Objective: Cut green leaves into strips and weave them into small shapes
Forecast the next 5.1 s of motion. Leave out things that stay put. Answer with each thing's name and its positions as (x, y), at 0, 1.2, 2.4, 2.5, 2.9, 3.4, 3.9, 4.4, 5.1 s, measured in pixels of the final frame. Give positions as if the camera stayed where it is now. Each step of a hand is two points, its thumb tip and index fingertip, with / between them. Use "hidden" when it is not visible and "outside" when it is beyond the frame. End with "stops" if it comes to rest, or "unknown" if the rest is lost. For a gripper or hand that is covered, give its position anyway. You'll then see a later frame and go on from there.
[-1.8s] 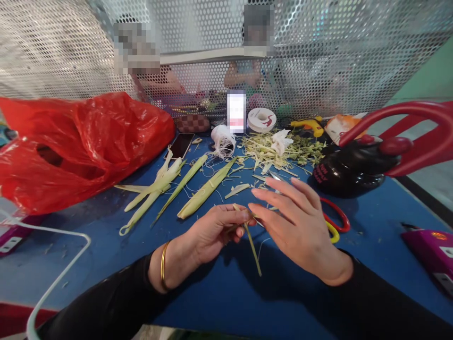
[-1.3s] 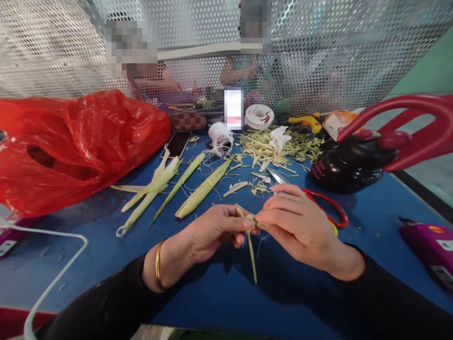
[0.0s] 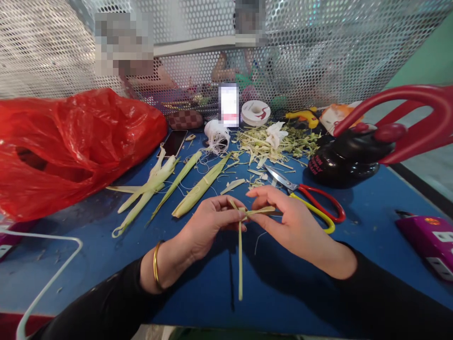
right hand: (255, 213)/(249, 203) (258, 208)/(250, 214) (258, 206)/(254, 211) (258, 206)/(254, 211) (258, 206)/(255, 212) (258, 209)/(253, 217) (255, 205)/(255, 212) (254, 208)/(252, 197) (252, 215)/(251, 218)

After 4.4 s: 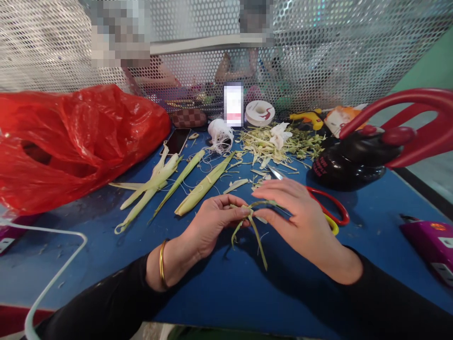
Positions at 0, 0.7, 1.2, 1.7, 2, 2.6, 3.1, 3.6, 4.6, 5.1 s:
left hand: (255, 212)/(246, 210) (256, 213)/(249, 210) (256, 212)/(249, 208) (256, 216)/(255, 206) (255, 213)/(253, 210) (255, 211)/(252, 212) (258, 211)/(254, 211) (257, 211)/(251, 209) (251, 206)/(245, 205) (255, 211)/(251, 212)
right hand: (258, 208)/(256, 197) (255, 215)/(255, 218) (256, 216)/(254, 220) (258, 213)/(256, 215) (258, 212)/(257, 214) (257, 212)/(254, 215) (259, 209)/(256, 213) (260, 208)/(259, 216) (263, 215)/(257, 211) (262, 210)/(258, 213)

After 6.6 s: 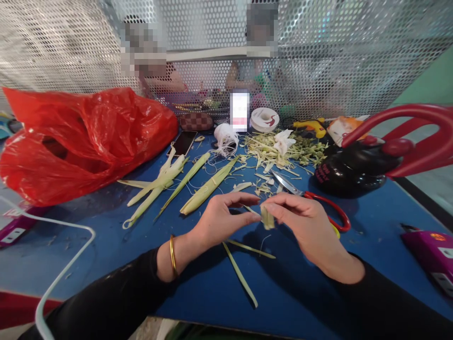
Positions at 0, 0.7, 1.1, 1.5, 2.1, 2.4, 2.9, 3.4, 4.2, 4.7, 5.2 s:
small folded leaf piece: (267, 217) (253, 222) (253, 219) (257, 223) (253, 221) (256, 221) (256, 224) (256, 221) stops
left hand: (262, 217)/(261, 203) (257, 212)/(258, 222) (259, 211)/(258, 219) (261, 216)/(261, 221) (256, 210)/(257, 224) (260, 209)/(259, 222) (260, 214)/(258, 228) (259, 212)/(257, 223) (259, 211)/(257, 223) (260, 214)/(258, 217) (260, 211)/(254, 216)
right hand: (265, 205)/(263, 210) (264, 216)/(253, 214) (266, 212)/(253, 211) (260, 213)/(258, 217) (264, 220)/(251, 216) (262, 213)/(254, 214) (263, 215)/(259, 221) (263, 214)/(256, 217) (264, 215)/(255, 218) (262, 213)/(257, 214) (265, 215)/(257, 220)

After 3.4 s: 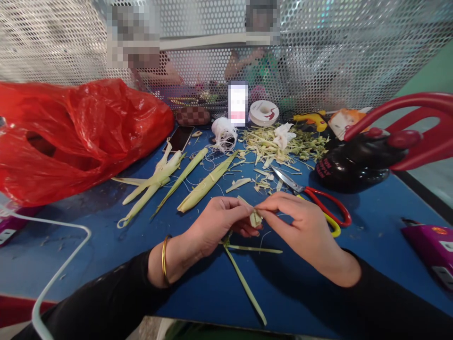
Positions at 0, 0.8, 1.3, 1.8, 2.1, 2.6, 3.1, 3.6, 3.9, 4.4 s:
small folded leaf piece: (256, 218) (255, 218) (256, 218) (255, 217) (255, 214) (257, 215) (254, 212) (256, 214) (257, 213) (249, 253)
left hand: (259, 209)/(257, 220) (259, 208)/(257, 220) (260, 211)/(258, 214) (260, 208)/(253, 213) (260, 211)/(251, 209) (260, 209)/(251, 203) (257, 212)/(249, 198) (258, 215)/(248, 197) (260, 216)/(249, 197) (219, 206)/(218, 209)
right hand: (263, 211)/(256, 214) (263, 212)/(255, 215) (261, 210)/(256, 211) (265, 212)/(257, 218) (263, 210)/(256, 212) (261, 211)/(258, 215) (259, 211)/(254, 212) (258, 214)/(255, 213) (256, 213)/(256, 215) (253, 244)/(254, 250)

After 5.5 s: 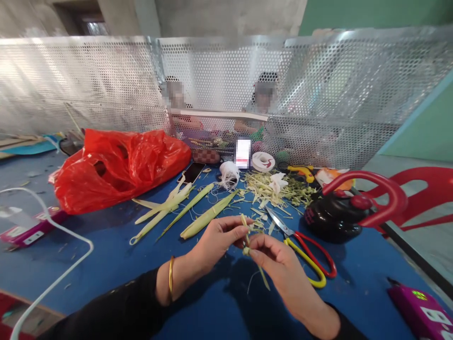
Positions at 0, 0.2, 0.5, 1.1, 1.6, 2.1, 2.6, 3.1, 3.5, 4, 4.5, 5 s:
knotted green leaf strips: (247, 236) (244, 244) (251, 243) (251, 254) (252, 253) (250, 247) (250, 247) (255, 247) (253, 248) (255, 252) stops
left hand: (252, 228)/(254, 229) (248, 231)/(249, 232) (253, 249)/(257, 259) (252, 248)/(256, 249) (254, 249)/(255, 248) (250, 239)/(252, 245) (250, 245)/(251, 245) (253, 250)/(256, 252) (259, 253)/(255, 253) (255, 252)/(254, 254) (255, 253)/(254, 259) (256, 254)/(255, 261)
right hand: (248, 247)/(251, 253) (252, 249)/(253, 256) (260, 252)/(255, 253) (260, 253)/(255, 254) (260, 248)/(256, 251) (259, 248)/(249, 241) (254, 252)/(249, 246) (256, 247)/(256, 249) (255, 245)/(255, 249) (256, 244)/(255, 251) (254, 246)/(252, 248) (254, 245)/(255, 254)

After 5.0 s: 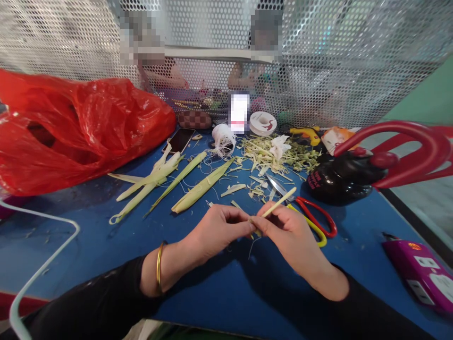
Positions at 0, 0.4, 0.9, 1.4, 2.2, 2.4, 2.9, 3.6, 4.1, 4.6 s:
knotted green leaf strips: (255, 225) (254, 224) (252, 224) (252, 226) (254, 223) (249, 221) (232, 197) (252, 217) (253, 222) (250, 215)
thin tying thread: hidden hidden hidden hidden hidden hidden (279, 222) (261, 222) (257, 223) (257, 216)
left hand: (258, 225)/(256, 231) (256, 223)/(256, 229) (252, 226)/(252, 234) (255, 223)/(254, 229) (257, 221)/(253, 226) (252, 224)/(254, 228) (234, 196)/(234, 196) (257, 215)/(254, 224) (259, 221)/(254, 226) (254, 212)/(250, 219)
right hand: (255, 217)/(257, 225) (257, 214)/(257, 225) (253, 215)/(261, 229) (254, 219)/(255, 222) (257, 214)/(260, 225) (254, 215)/(259, 229) (281, 212)/(279, 214) (261, 216)/(266, 224) (256, 220)/(254, 223) (264, 217)/(266, 225)

